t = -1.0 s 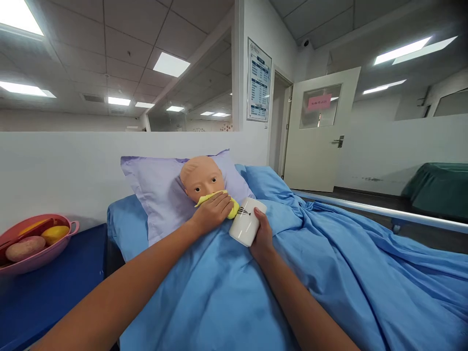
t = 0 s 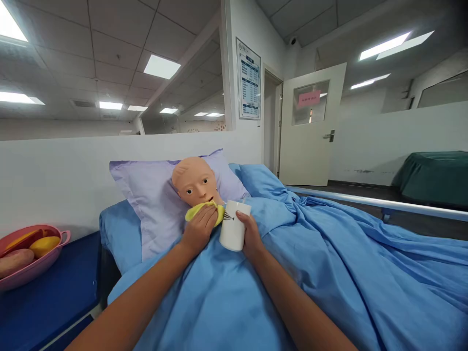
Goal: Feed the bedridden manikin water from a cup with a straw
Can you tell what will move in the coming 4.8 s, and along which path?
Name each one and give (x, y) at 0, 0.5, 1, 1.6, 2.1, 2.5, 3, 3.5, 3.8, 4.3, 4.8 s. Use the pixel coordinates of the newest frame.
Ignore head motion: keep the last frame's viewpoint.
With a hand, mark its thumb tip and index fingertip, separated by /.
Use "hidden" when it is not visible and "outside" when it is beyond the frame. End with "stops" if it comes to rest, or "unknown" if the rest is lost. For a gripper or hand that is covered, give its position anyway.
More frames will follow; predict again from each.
white cup with straw: (234, 226) (222, 237) (219, 239) (219, 239) (220, 236) stops
yellow cloth: (205, 211) (194, 232) stops
left hand: (212, 221)/(221, 212) (192, 240)/(195, 229) stops
right hand: (235, 212)/(231, 210) (218, 228)/(215, 220) (214, 233)/(212, 224) (213, 231)/(212, 223) (216, 222)/(214, 221) (219, 218)/(216, 221) (216, 220)/(215, 221) stops

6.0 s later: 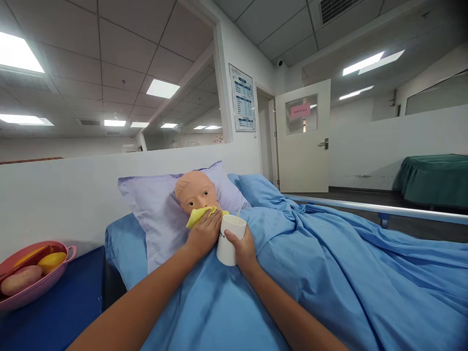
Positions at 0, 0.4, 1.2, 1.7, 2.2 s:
white cup with straw: (230, 241) (230, 240) (232, 239) (236, 246) (164, 260)
yellow cloth: (203, 214) (201, 214) (209, 217) (202, 239) (136, 256)
left hand: (219, 225)/(224, 215) (218, 225)/(223, 217) (220, 223)/(224, 215) (206, 240)/(208, 237) (137, 266)/(141, 257)
right hand: (225, 229)/(230, 222) (225, 229)/(230, 221) (228, 227)/(233, 221) (231, 228)/(233, 226) (146, 255)/(164, 244)

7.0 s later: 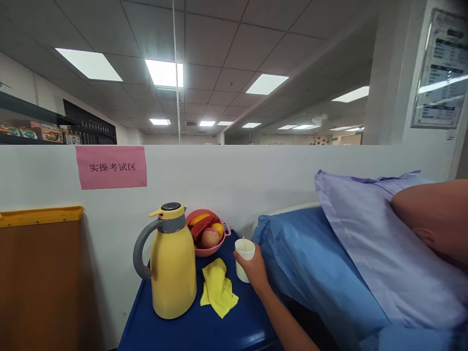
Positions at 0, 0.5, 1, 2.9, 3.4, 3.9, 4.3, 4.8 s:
yellow thermos jug: (172, 264) (172, 264) (172, 264) hidden hidden hidden outside outside

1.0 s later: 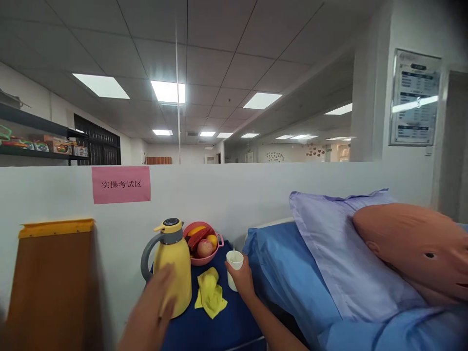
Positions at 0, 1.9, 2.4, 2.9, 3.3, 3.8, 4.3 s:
yellow thermos jug: (172, 268) outside (104, 333) (126, 350) outside outside outside
left hand: (173, 297)/(173, 274) (313, 274)/(230, 250) (327, 322)/(240, 276) outside/(254, 319) outside/(255, 334) outside/(262, 347) outside

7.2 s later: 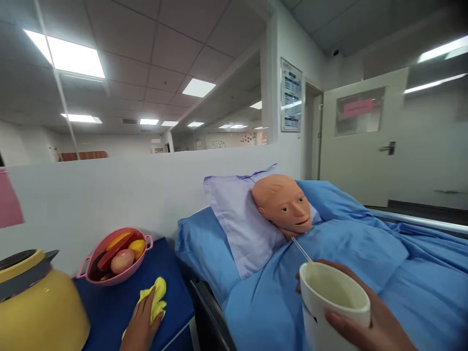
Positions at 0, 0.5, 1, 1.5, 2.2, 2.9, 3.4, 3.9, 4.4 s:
white cup with straw: (333, 314) (337, 269) (343, 267) (340, 258) (340, 263) (341, 264) (341, 265) (342, 264) (346, 261)
yellow cloth: (154, 299) (193, 283) (238, 264) (290, 242) (287, 261) (288, 263) (298, 249) (308, 235) (320, 220)
right hand: (322, 306)/(314, 268) (326, 250)/(319, 244) (338, 248)/(322, 244) (336, 237)/(319, 235) (333, 243)/(317, 240) (334, 242)/(316, 239) (334, 242)/(318, 240) (335, 243)/(319, 240) (346, 243)/(333, 235)

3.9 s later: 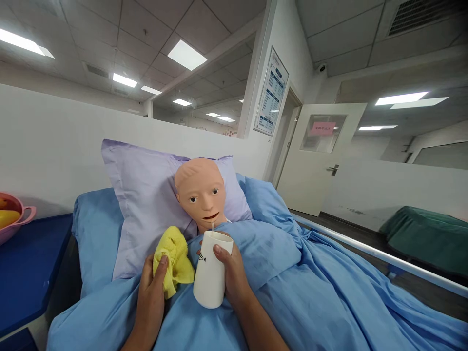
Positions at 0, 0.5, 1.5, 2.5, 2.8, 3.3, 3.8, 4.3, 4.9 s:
white cup with straw: (212, 269) (221, 265) (231, 261) (230, 263) (228, 264) (228, 263) (229, 263) (224, 269) (213, 278)
yellow cloth: (195, 232) (209, 215) (209, 220) (216, 223) (211, 229) (212, 226) (219, 223) (175, 238) (173, 244)
right hand: (214, 245)/(209, 238) (226, 245)/(226, 234) (240, 239)/(239, 234) (236, 239)/(235, 235) (233, 240)/(234, 233) (233, 239)/(235, 234) (233, 239)/(235, 234) (227, 252)/(226, 240) (214, 259)/(210, 243)

